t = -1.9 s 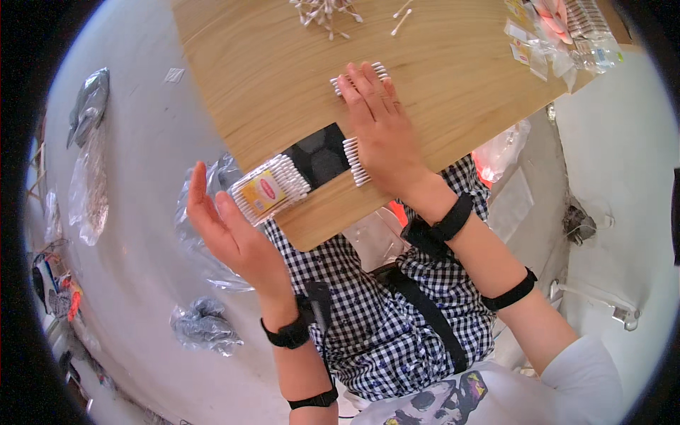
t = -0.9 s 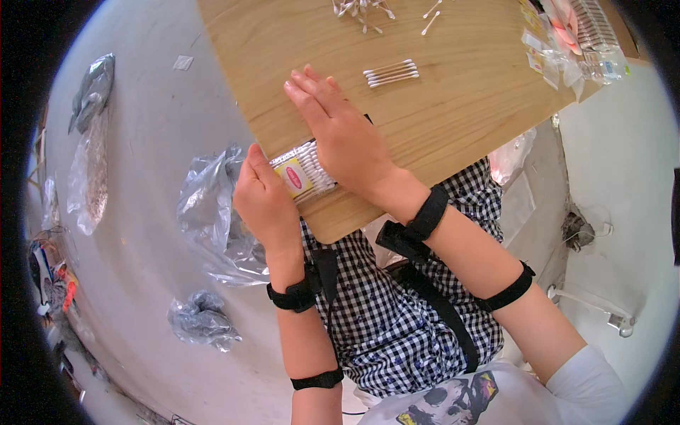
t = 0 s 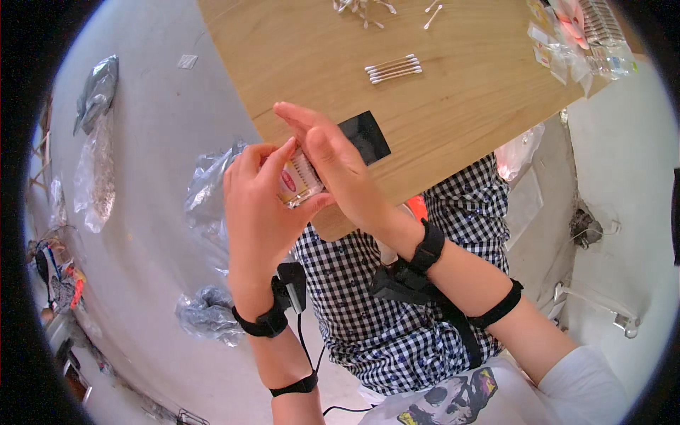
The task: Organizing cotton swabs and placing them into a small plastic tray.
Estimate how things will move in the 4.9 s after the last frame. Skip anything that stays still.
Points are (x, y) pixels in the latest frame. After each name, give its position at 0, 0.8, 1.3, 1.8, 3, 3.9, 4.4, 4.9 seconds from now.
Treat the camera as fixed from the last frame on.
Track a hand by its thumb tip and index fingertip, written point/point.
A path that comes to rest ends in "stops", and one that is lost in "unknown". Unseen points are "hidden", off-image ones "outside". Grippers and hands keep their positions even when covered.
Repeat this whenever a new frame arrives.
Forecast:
clear plastic cotton swab pack with yellow label: (300, 178) (228, 235) (400, 169) (402, 166) (413, 154) (418, 164) (396, 181) (398, 167)
left hand: (309, 188)/(290, 146) (229, 217)/(220, 216) (409, 177)/(394, 151) (402, 159)/(403, 146) (387, 187)/(382, 181) (400, 199)/(398, 210) (400, 196)/(401, 165) (395, 167)/(391, 152)
right hand: (307, 136)/(281, 111) (382, 201)/(367, 170) (437, 158)/(399, 133) (422, 157)/(387, 143) (409, 195)/(413, 141) (417, 193)/(424, 145) (413, 213)/(385, 143) (416, 174)/(408, 151)

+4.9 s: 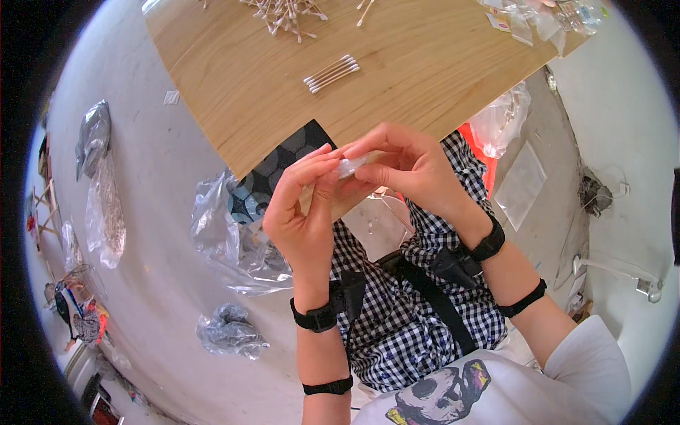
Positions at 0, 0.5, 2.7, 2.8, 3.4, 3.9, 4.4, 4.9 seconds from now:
clear plastic cotton swab pack with yellow label: (351, 170) (343, 172) (415, 316) (418, 316) (430, 303) (496, 192) (514, 124) hidden
left hand: (339, 171)/(331, 158) (336, 176)/(334, 162) (400, 310)/(400, 311) (396, 313)/(397, 315) (410, 300)/(413, 295) (379, 258)/(379, 245) (364, 262)/(360, 248) (344, 259)/(344, 249)
right hand: (360, 175)/(348, 154) (355, 169)/(353, 164) (426, 307)/(426, 297) (429, 309)/(430, 299) (438, 309)/(429, 301) (508, 186)/(503, 185) (515, 127)/(514, 120) (463, 282)/(466, 254)

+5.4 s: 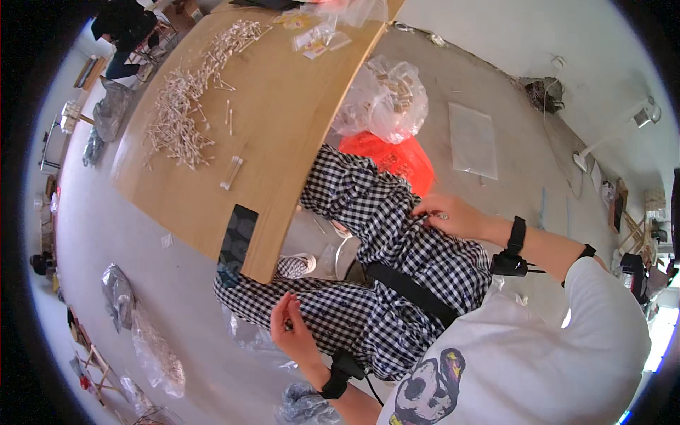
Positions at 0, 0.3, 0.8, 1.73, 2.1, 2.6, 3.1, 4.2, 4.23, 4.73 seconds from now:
small batch of wooden cotton swabs: (232, 172) (232, 172) (232, 172) (232, 172) (232, 172) (232, 172) (232, 172) (232, 172) (232, 172) (235, 190)
left hand: (290, 303)/(288, 296) (285, 310)/(282, 302) (287, 308)/(284, 300) (301, 296)/(295, 290) (309, 294)/(304, 290) (284, 348)/(281, 341) (380, 367)/(373, 363) (376, 367)/(357, 363) (376, 368)/(359, 362) (355, 382)/(349, 381)
right hand: (426, 229)/(416, 218) (437, 245)/(432, 226) (459, 221)/(457, 224) (473, 224)/(458, 228) (471, 210)/(452, 217) (491, 212)/(473, 220) (494, 212)/(477, 216) (273, 183)/(252, 178) (260, 180)/(238, 176) (234, 199)/(232, 193)

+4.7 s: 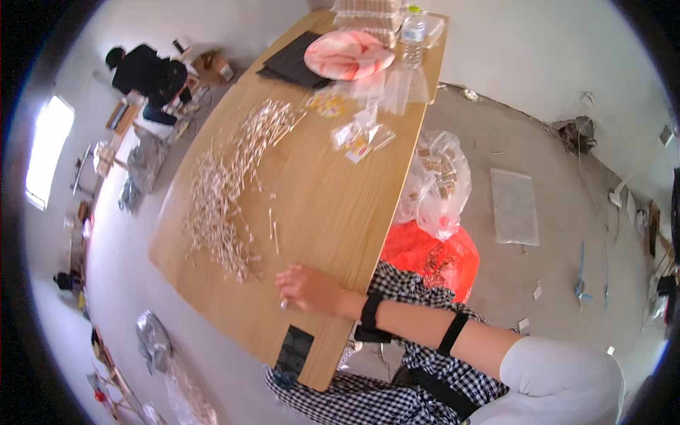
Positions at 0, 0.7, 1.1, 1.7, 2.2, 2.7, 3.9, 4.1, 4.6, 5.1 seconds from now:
small batch of wooden cotton swabs: (287, 297) hidden hidden (292, 292) hidden hidden (289, 287) (289, 288) (292, 288) (307, 283)
few wooden cotton swabs: hidden hidden hidden hidden (260, 240) hidden (279, 293) (271, 295) hidden hidden
left hand: outside (264, 260)/(249, 239) (256, 267)/(250, 255) (255, 287)/(247, 289) (288, 237)/(265, 243) (287, 288)/(285, 278) (278, 308)/(276, 307) (265, 310)/(265, 306) (287, 293)/(287, 285) (337, 295)/(302, 281)
right hand: (286, 304)/(284, 297) (276, 308)/(272, 298) (273, 299)/(266, 292) (296, 296)/(291, 290) (303, 290)/(290, 281) (295, 292)/(283, 284) (304, 279)/(295, 275) (303, 282)/(294, 280) (297, 285)/(286, 276) (311, 260)/(301, 250)

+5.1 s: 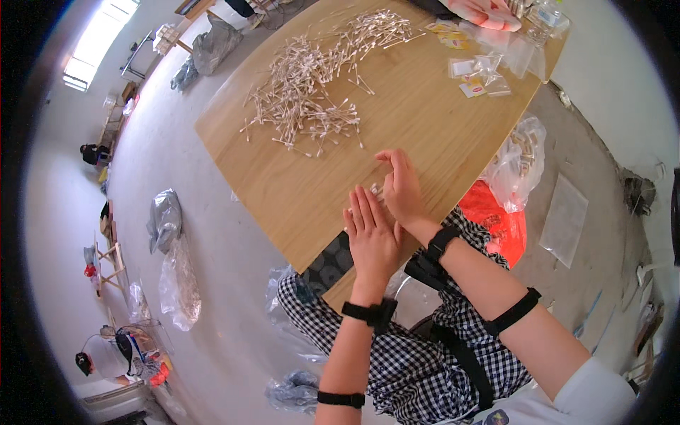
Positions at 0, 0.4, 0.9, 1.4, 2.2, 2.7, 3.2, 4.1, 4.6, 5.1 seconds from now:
small batch of wooden cotton swabs: (375, 194) (373, 192) (390, 197) (389, 201) (390, 203) (384, 202) (390, 198) (387, 211) (377, 207) (376, 199)
loose handful of wooden cotton swabs: hidden hidden (343, 122) (379, 142) (365, 174) (379, 189) hidden hidden hidden hidden
left hand: (398, 220)/(367, 192) (392, 212)/(358, 188) (397, 213)/(370, 191) (392, 214)/(371, 193) (393, 214)/(368, 194) (396, 212)/(359, 193) (396, 210)/(367, 190) (400, 228)/(360, 196) (382, 223)/(347, 194) (374, 223)/(358, 190)
right hand: (388, 172)/(381, 157) (393, 172)/(380, 158) (359, 127)/(345, 122) (398, 146)/(393, 140) (379, 166)/(374, 164) (396, 188)/(387, 177) (402, 156)/(400, 153) (406, 182)/(400, 175) (402, 185)/(403, 177) (401, 185)/(399, 179)

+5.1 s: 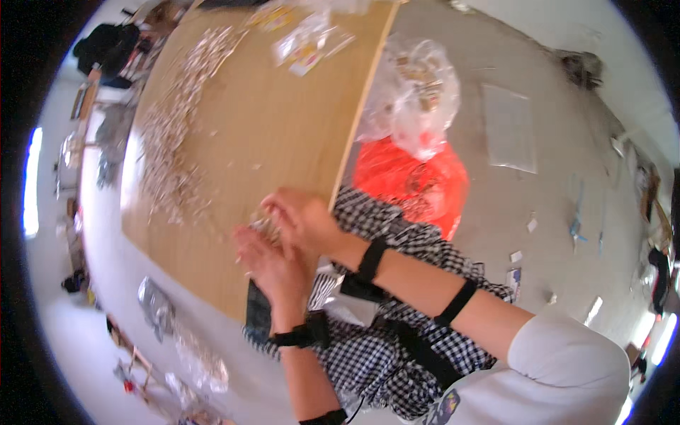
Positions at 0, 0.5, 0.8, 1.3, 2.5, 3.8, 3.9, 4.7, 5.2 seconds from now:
small batch of wooden cotton swabs: (266, 228) (267, 237) (264, 247) (269, 241) (275, 240) (278, 213) (279, 214) (264, 234) (271, 235)
left hand: (286, 243)/(251, 225) (285, 239)/(237, 233) (295, 253)/(238, 245) (305, 246)/(252, 242) (292, 243)/(249, 241) (253, 277)/(251, 273) (251, 278)/(249, 274) (266, 253)/(254, 242) (292, 250)/(249, 236)
right hand: (273, 210)/(267, 206) (282, 202)/(266, 193) (273, 226)/(246, 219) (272, 227)/(253, 222) (272, 218)/(254, 221) (292, 203)/(291, 199) (293, 204)/(292, 199) (292, 242)/(283, 240) (274, 219)/(269, 214)

